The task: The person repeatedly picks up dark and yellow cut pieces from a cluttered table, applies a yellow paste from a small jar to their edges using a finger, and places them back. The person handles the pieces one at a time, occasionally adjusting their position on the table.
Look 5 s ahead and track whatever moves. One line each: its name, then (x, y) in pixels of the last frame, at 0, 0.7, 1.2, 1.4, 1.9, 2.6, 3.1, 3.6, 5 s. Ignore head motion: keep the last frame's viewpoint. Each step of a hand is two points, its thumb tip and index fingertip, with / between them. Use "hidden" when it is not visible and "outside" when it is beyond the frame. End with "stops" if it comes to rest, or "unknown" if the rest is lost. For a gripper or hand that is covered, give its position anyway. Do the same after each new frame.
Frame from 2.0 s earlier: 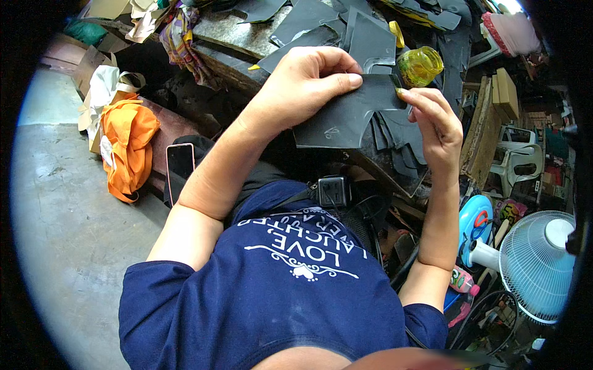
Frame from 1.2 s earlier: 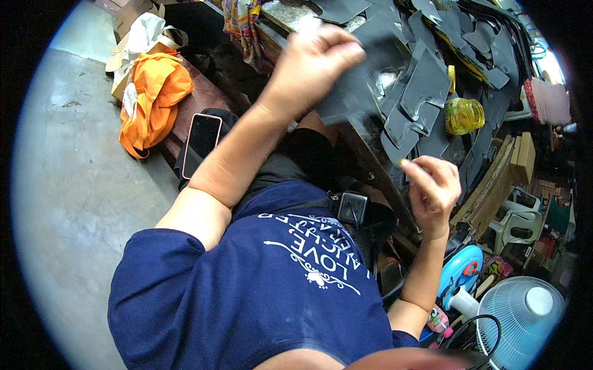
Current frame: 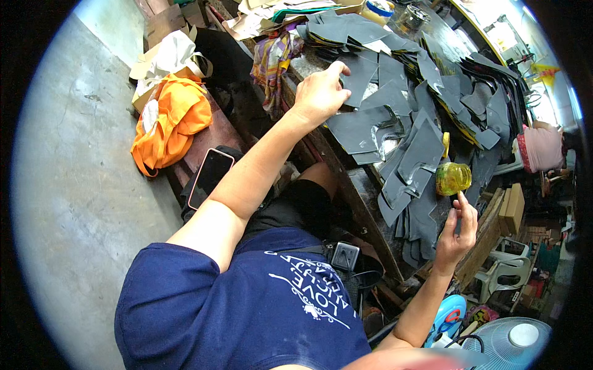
dark notched cut piece with yellow underside: (358, 74) (349, 81) (349, 67) (354, 66) (384, 187) (382, 190) (388, 195) (386, 186) (363, 153)
left hand: (349, 94)/(344, 76) (331, 91)/(364, 88) (354, 76)/(369, 52) (366, 78)/(365, 44) (410, 172)/(411, 160) (419, 177)/(421, 169) (422, 174)/(425, 165) (421, 162)/(424, 153) (383, 132)/(388, 123)
right hand: (454, 211)/(460, 195) (468, 209)/(475, 192) (466, 169)/(467, 164) (462, 162)/(466, 159) (489, 220)/(465, 187) (443, 244)/(433, 193) (442, 246)/(432, 186) (395, 259)/(407, 200) (478, 175)/(471, 167)

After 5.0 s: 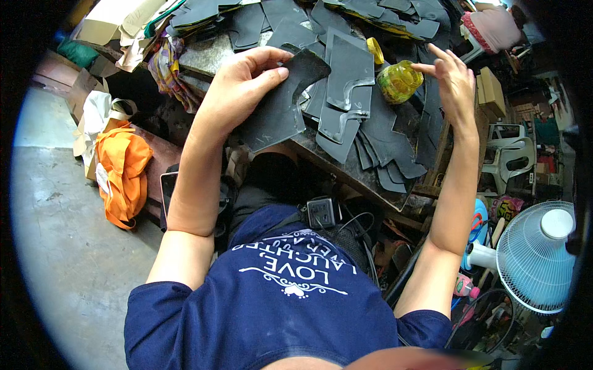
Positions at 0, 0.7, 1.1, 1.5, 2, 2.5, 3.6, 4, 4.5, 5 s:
dark notched cut piece with yellow underside: (281, 104) (308, 113) (199, 87) (231, 70) (252, 69) stops
dark notched cut piece with yellow underside: hidden hidden hidden hidden hidden hidden (303, 19) (344, 77) (351, 95) (347, 93)
left hand: (286, 72)/(290, 61) (325, 66)/(329, 53) (205, 59)/(205, 46) (242, 46)/(250, 30) (256, 33)/(241, 27) (289, 19)/(273, 12) (277, 13)/outside (344, 105)/(341, 69) (356, 131)/(352, 78) (351, 126)/(349, 74)
right hand: (427, 66)/(419, 62) (401, 158)/(341, 110) (423, 136)/(399, 118) (408, 137)/(399, 119) (413, 141)/(403, 124) (407, 136)/(407, 118) (433, 80)/(427, 77) (446, 132)/(396, 93) (429, 142)/(384, 91) (416, 164)/(368, 122)

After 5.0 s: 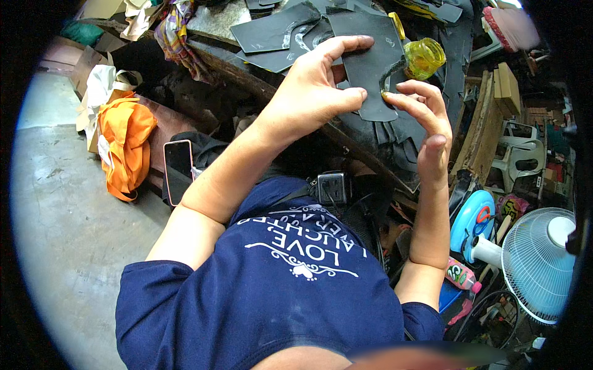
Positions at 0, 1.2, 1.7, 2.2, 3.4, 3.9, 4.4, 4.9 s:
dark notched cut piece with yellow underside: (369, 61) (341, 32) (330, 18) (340, 22) outside outside stops
left hand: (372, 95)/(371, 42) (350, 69)/(338, 19) (349, 69)/(343, 28) (356, 63)/(350, 26) (225, 7)/outside outside (285, 5)/outside outside
right hand: (440, 141)/(388, 94) (467, 112)/(419, 86) (420, 40)/(426, 43) (496, 121)/(421, 71) (411, 123)/(411, 99) (407, 122)/(406, 102) (419, 120)/(416, 100) (423, 121)/(420, 103)

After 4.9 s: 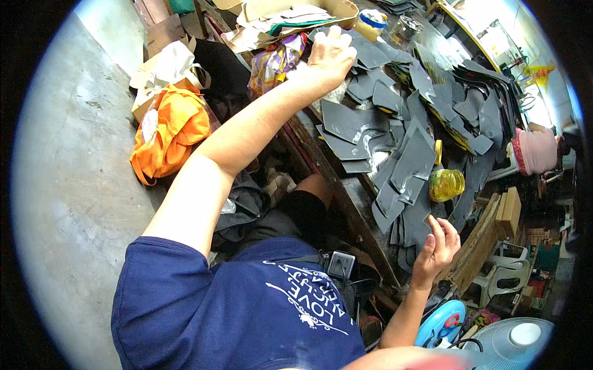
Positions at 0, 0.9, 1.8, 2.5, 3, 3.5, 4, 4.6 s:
dark notched cut piece with yellow underside: (357, 46) (358, 37) (372, 70) (388, 125) (404, 177) (416, 224) (369, 216) (371, 210)
left hand: (342, 62)/(344, 55) (351, 57)/(351, 53) (350, 66)/(348, 63) (389, 157)/(392, 145) (398, 209)/(403, 194) (405, 215)/(439, 190) (401, 198)/(400, 188) (407, 187)/(405, 185)
right hand: (430, 234)/(432, 219) (442, 232)/(446, 218) (452, 166)/(455, 172) (470, 195)/(465, 189) (460, 232)/(442, 189) (431, 231)/(468, 192) (419, 221)/(420, 202) (417, 226)/(416, 210)

